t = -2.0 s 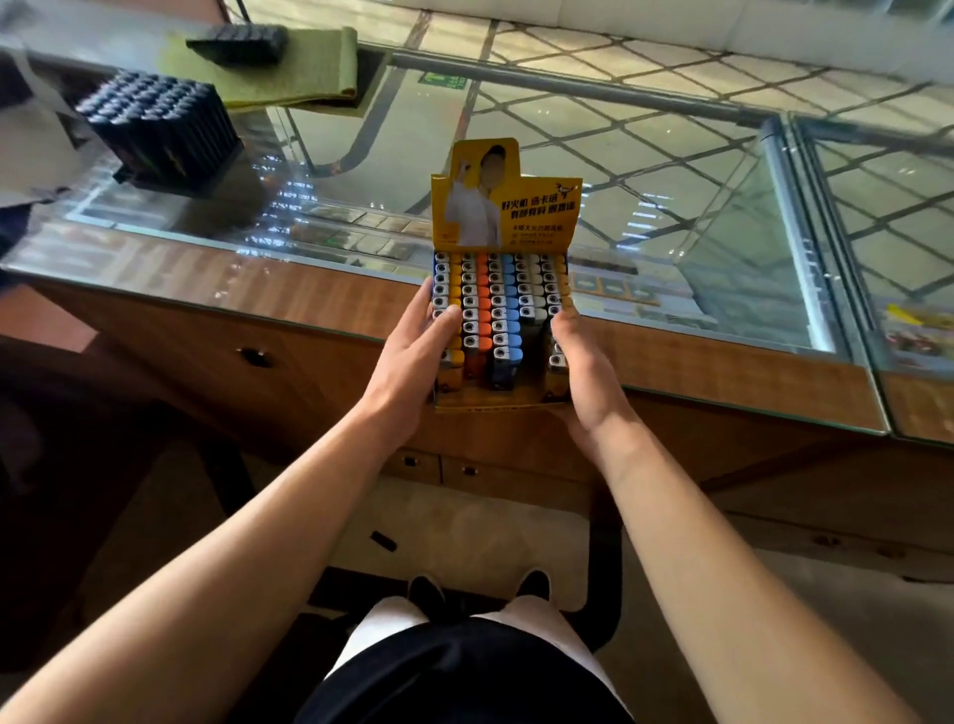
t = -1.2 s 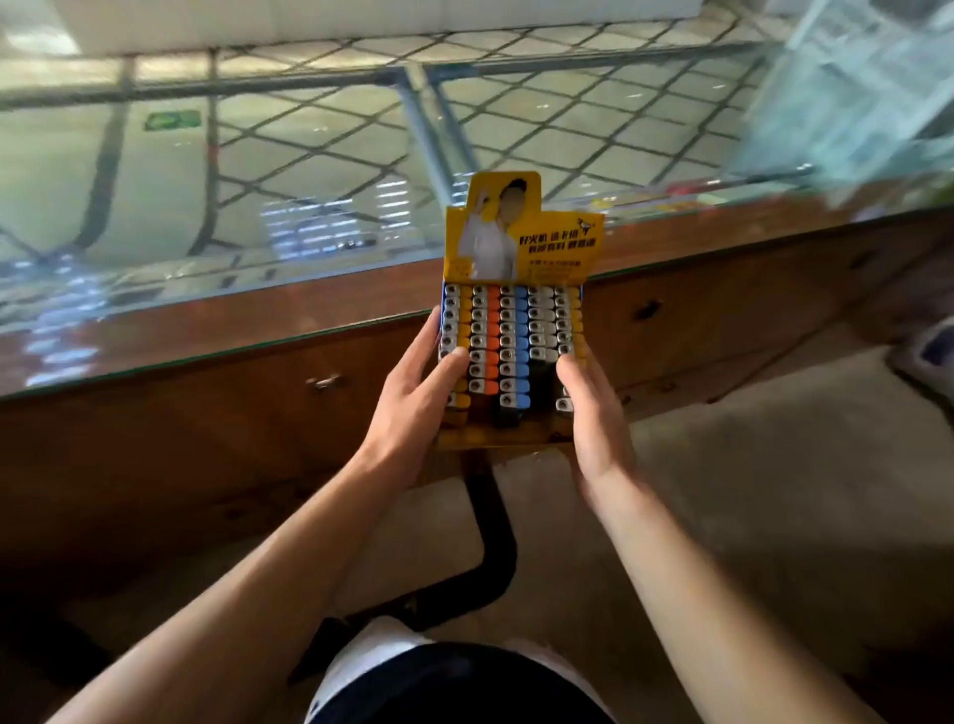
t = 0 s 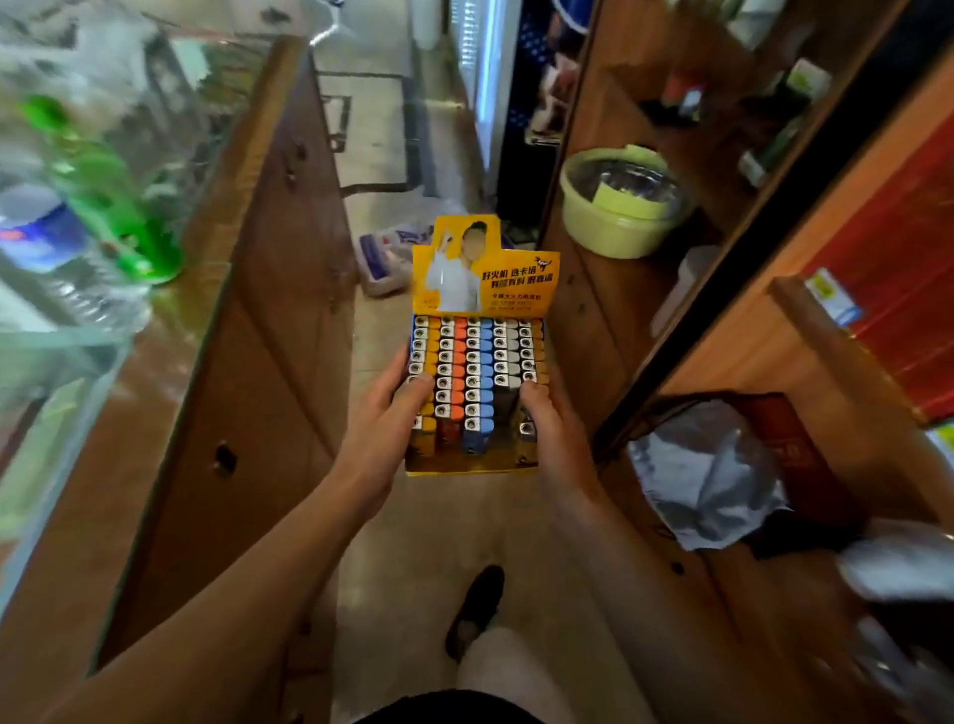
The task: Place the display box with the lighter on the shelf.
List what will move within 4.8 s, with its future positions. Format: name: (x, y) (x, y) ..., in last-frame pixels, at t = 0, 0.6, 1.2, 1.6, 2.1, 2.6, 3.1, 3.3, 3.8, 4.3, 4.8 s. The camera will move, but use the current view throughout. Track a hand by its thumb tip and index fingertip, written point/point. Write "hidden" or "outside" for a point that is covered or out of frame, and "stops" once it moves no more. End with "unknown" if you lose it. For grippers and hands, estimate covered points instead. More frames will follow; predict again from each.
yellow display box of colorful lighters: (479, 366) (574, 169) (569, 83) (578, 61) (599, 38) (617, 45) (638, 48) (640, 47) (637, 39) (640, 50) (647, 55)
left hand: (432, 369)/(441, 337) (539, 187)/(545, 171) (549, 93)/(560, 75) (558, 74)/(563, 62) (583, 48)/(587, 47) (604, 50)/(614, 53) (634, 40)/(644, 45) (636, 39)/(643, 34) (601, 64)/(630, 38) (603, 82)/(619, 72) (610, 80)/(621, 73)
right hand: (520, 378)/(508, 358) (594, 203)/(590, 192) (592, 110)/(593, 125) (592, 88)/(595, 89) (611, 66)/(616, 56) (620, 53)/(632, 60) (638, 48)/(650, 74) (642, 50)/(653, 77) (633, 48)/(646, 75) (604, 79)/(643, 71) (620, 95)/(656, 79)

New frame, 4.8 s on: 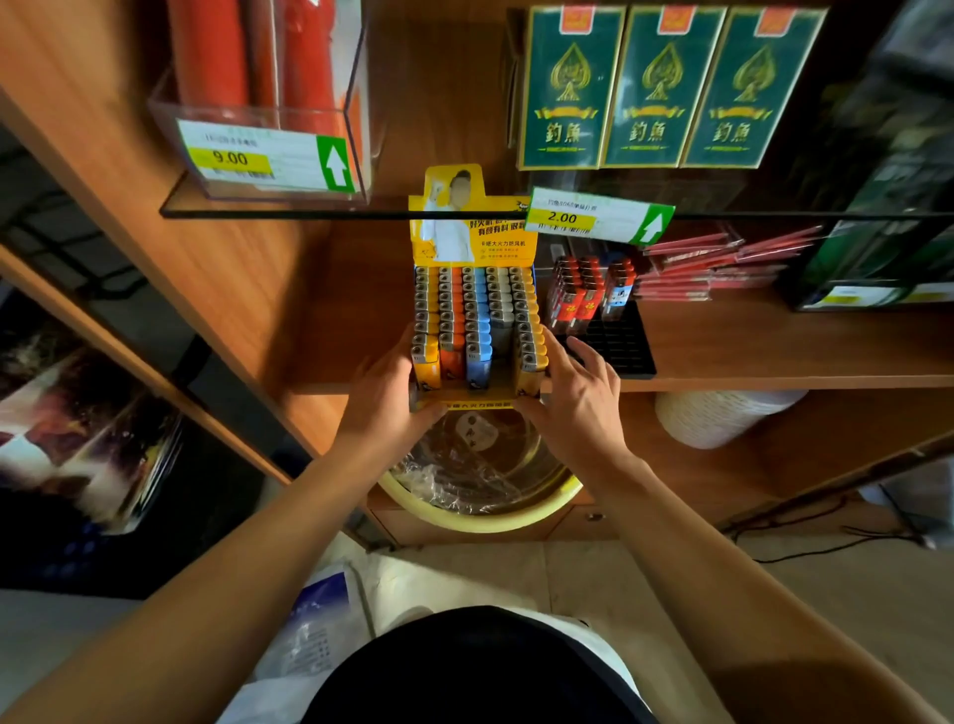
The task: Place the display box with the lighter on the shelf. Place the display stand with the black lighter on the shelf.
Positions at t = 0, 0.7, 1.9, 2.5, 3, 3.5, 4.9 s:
yellow display box of colorful lighters: (475, 306) (491, 281) (505, 291) hidden hidden hidden hidden
left hand: (447, 399)/(429, 366) (469, 371)/(437, 339) (529, 444)/(502, 380) outside outside outside unknown
right hand: (514, 397)/(547, 321) (579, 371)/(571, 349) (591, 458)/(612, 398) outside outside outside unknown

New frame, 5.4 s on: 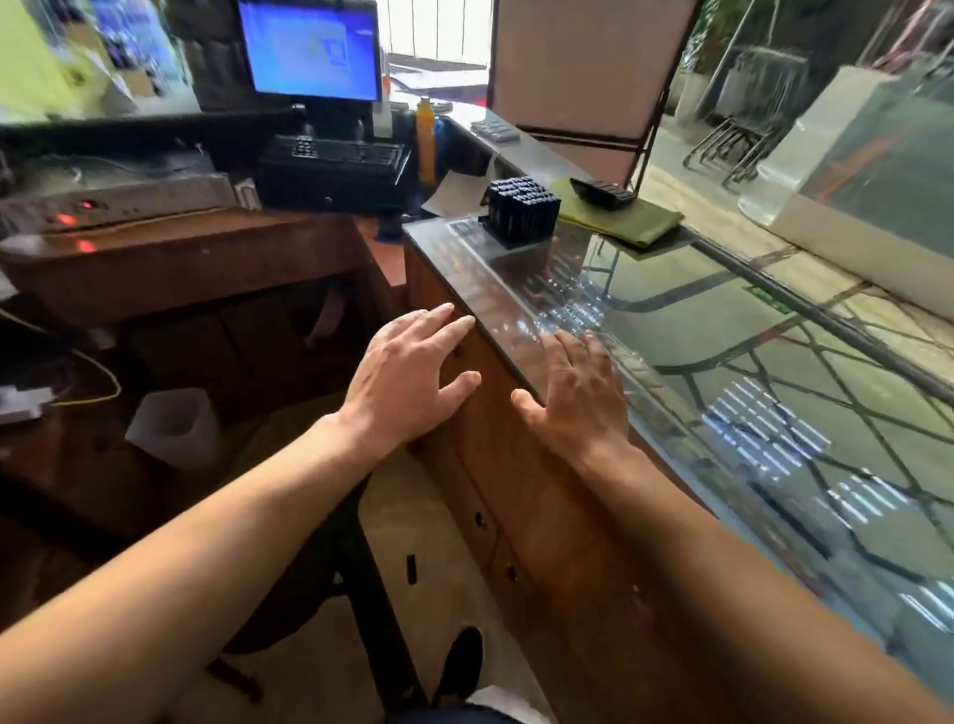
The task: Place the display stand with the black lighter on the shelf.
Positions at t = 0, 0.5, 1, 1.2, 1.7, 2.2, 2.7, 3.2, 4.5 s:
left hand: (477, 375)/(466, 316) (492, 290)/(487, 246) (476, 238)/(475, 219) (473, 227)/(476, 208) (489, 220)/(497, 220) (491, 237)/(501, 227) (504, 226)/(516, 184) (501, 181)/(504, 184) (516, 189)/(515, 191)
right hand: (514, 387)/(546, 329) (525, 293)/(551, 256) (506, 258)/(536, 237) (504, 248)/(535, 235) (504, 242)/(548, 238) (532, 251)/(556, 242) (504, 225)/(555, 215) (532, 202)/(563, 206) (536, 205)/(552, 205)

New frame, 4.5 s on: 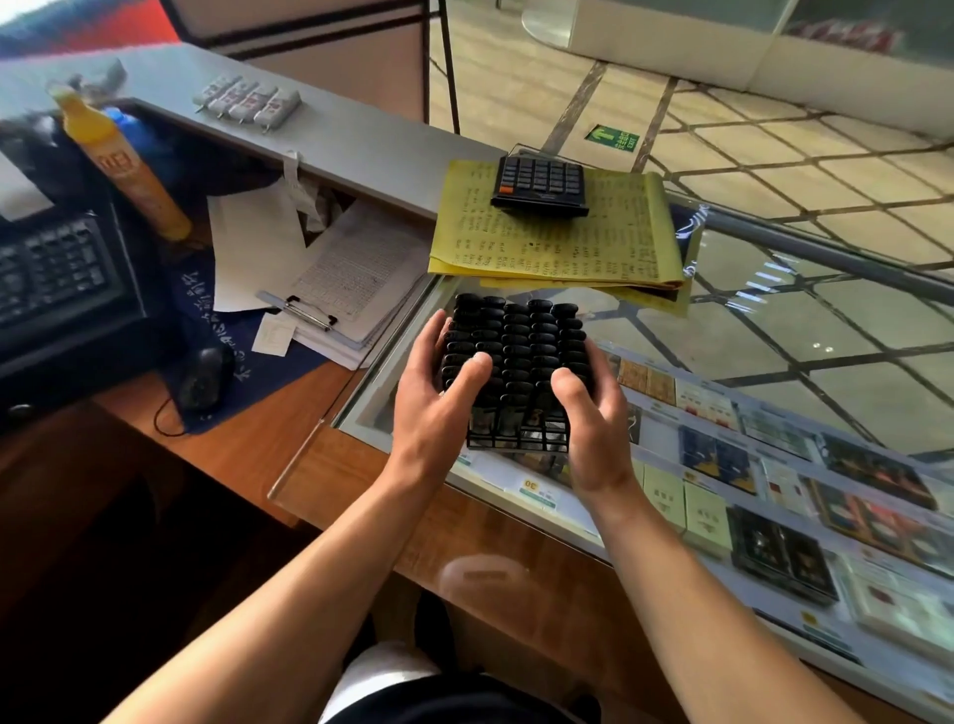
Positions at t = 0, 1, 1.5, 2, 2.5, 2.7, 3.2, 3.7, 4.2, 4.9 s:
display stand of black lighters: (516, 367) outside outside hidden hidden hidden hidden hidden hidden hidden
left hand: (493, 356)/(448, 311) outside outside unknown
right hand: (551, 371)/(553, 327) outside outside unknown

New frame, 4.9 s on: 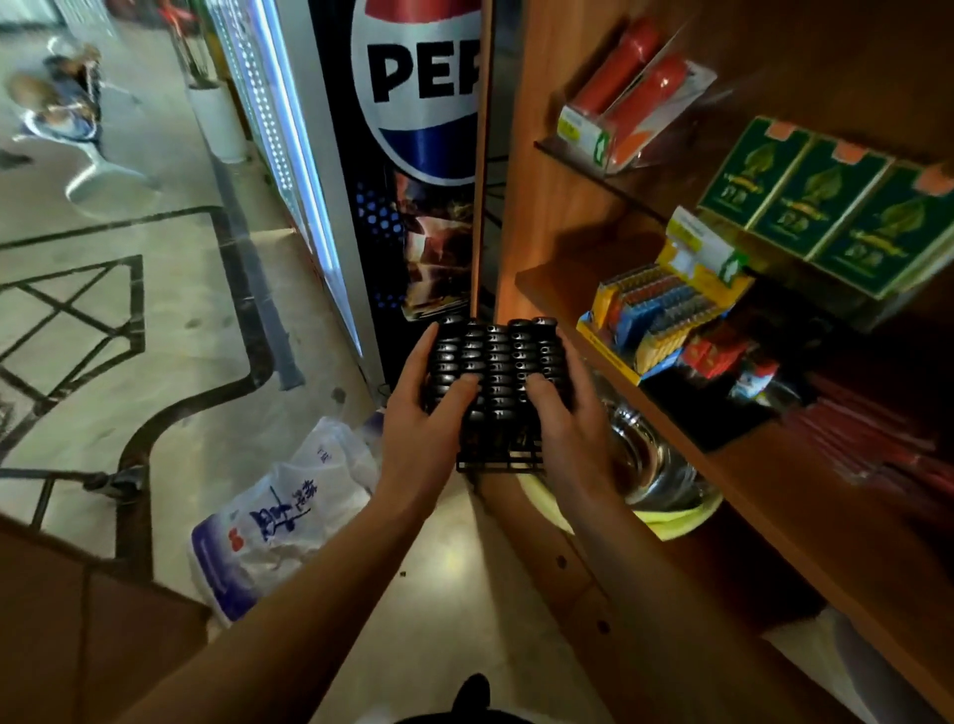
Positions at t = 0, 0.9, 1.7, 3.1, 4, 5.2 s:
display stand of black lighters: (498, 388) (511, 229) (525, 224) (543, 230) (535, 232) (552, 237)
left hand: (471, 371)/(441, 316) (515, 259)/(522, 227) (540, 248)/(554, 231) (550, 241)/(562, 235) (528, 283)/(546, 244) (576, 254)/(587, 225)
right hand: (531, 369)/(553, 320) (538, 255)/(578, 254) (555, 257)/(600, 259) (556, 270)/(603, 275) (538, 308)/(574, 265) (565, 281)/(612, 264)

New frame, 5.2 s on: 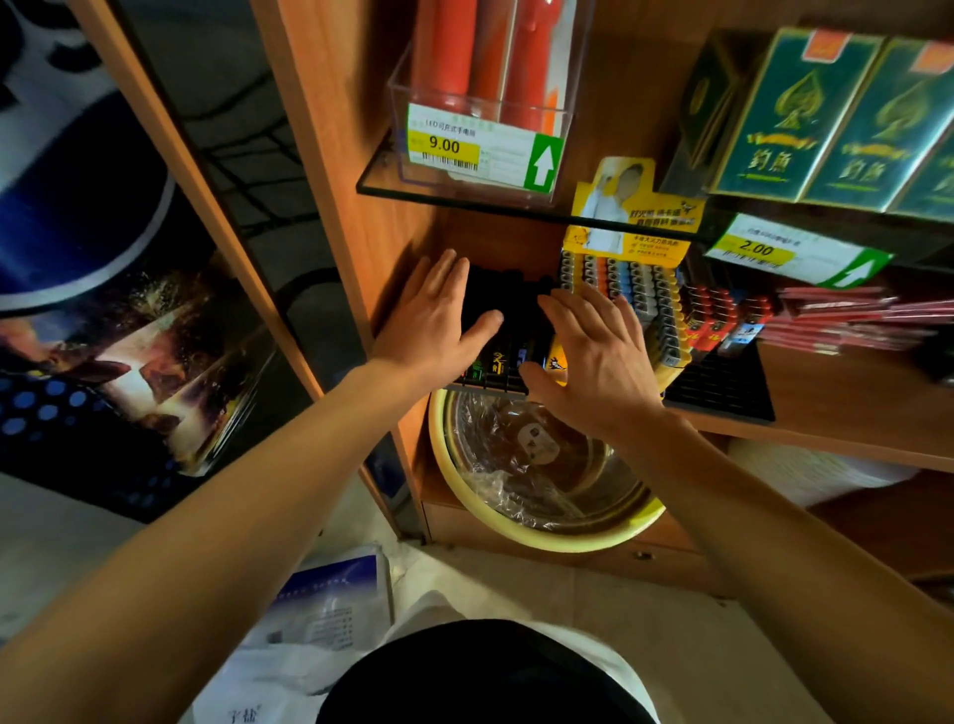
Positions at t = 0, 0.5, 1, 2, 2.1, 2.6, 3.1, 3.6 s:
display stand of black lighters: (504, 325) (499, 321) (502, 326) (476, 328) stops
left hand: (498, 307)/(461, 251) (489, 299)/(457, 259) (485, 317)/(464, 269) (475, 355)/(457, 302) (472, 381)/(455, 322) (475, 464)/(458, 394) (474, 427)/(450, 352) (485, 414)/(464, 342)
right hand: (526, 357)/(548, 291) (524, 335)/(541, 284) (540, 304)/(558, 264) (517, 367)/(532, 303) (513, 394)/(525, 332) (501, 456)/(517, 393) (486, 432)/(503, 360) (485, 420)/(513, 350)

